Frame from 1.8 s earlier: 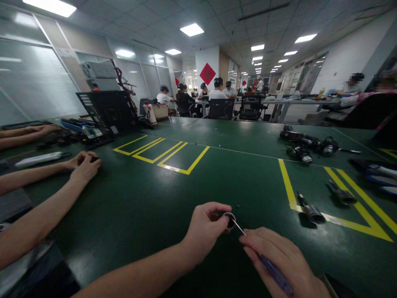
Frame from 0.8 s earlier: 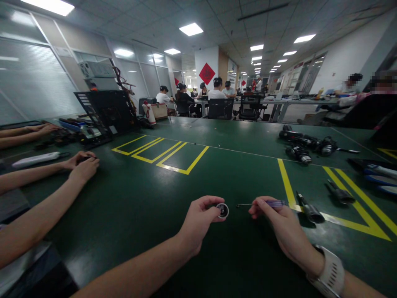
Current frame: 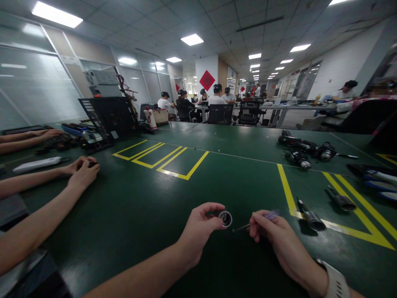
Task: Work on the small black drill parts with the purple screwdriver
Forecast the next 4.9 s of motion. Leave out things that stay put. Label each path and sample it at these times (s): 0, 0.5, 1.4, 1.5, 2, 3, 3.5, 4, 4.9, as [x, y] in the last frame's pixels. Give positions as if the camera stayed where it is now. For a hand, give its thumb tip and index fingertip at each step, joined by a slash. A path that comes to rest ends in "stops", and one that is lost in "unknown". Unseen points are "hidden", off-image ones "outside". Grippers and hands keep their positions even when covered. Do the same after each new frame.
purple screwdriver: [258, 221] [274, 240] [261, 264] [260, 266] [256, 271] [253, 272] hidden hidden [265, 216]
black cylindrical drill part with shaft: [224, 219] [226, 220] [226, 226] [226, 226] [225, 219] [272, 189] [290, 193] [309, 197] [309, 197]
black cylindrical drill part with shaft: [311, 218] [311, 218] [311, 218] [311, 218] [311, 218] [311, 218] [311, 218] [279, 213] [232, 206]
left hand: [227, 221]/[226, 208] [230, 228]/[227, 212] [229, 225]/[232, 220] [229, 223]/[233, 220] [224, 219]/[229, 212] [280, 196]/[279, 189] [341, 208]/[330, 191] [322, 241]/[310, 225] [233, 207]/[234, 204]
right hand: [254, 210]/[251, 222] [259, 237]/[251, 243] [251, 262]/[237, 254] [251, 264]/[237, 256] [252, 266]/[238, 267] outside unknown

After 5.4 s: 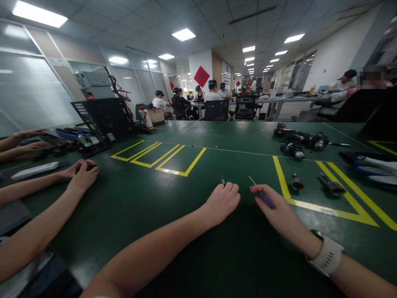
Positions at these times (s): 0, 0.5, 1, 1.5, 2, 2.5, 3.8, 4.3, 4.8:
purple screwdriver: [262, 194] [262, 196] [262, 198] [262, 201] [260, 204] [262, 203] [261, 209] [259, 211] [254, 211]
black cylindrical drill part with shaft: [224, 184] [228, 196] [227, 189] [223, 183] [226, 187] [229, 188] [234, 190] stops
left hand: [234, 202]/[236, 200] [232, 197]/[231, 188] [231, 197]/[231, 185] [226, 190]/[224, 178] [228, 195]/[226, 180] [231, 195]/[233, 180] [236, 198]/[236, 182] [231, 194]/[234, 181] [235, 195]/[234, 185]
right hand: [257, 197]/[250, 191] [285, 189]/[277, 185] [291, 188]/[287, 187] [256, 192]/[254, 200] [248, 199]/[250, 210] [254, 199]/[249, 203] [250, 204]/[251, 217] [248, 207]/[248, 218] [247, 210]/[239, 206]

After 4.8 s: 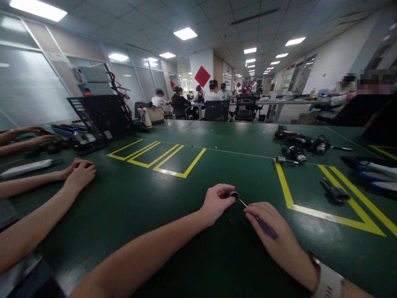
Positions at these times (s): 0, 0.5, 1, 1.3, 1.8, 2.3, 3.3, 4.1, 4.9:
right hand: [250, 218]/[241, 213] [248, 219]/[240, 213] [249, 221]/[239, 214] [249, 220]/[239, 213] [249, 220]/[238, 213] [248, 222]/[237, 214] [249, 212]/[249, 228] [250, 214]/[243, 213] [247, 217]/[240, 211]

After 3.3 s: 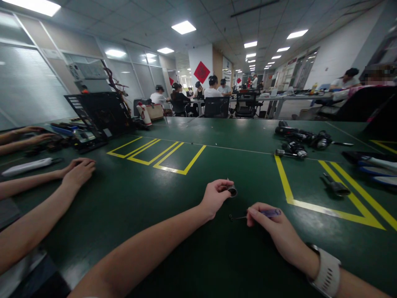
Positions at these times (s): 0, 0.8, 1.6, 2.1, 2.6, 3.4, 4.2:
right hand: [249, 207]/[249, 223] [250, 209]/[243, 208] [247, 212]/[240, 207] [248, 210]/[247, 225] [248, 213]/[252, 232] [248, 211]/[242, 206] [247, 215]/[239, 207]

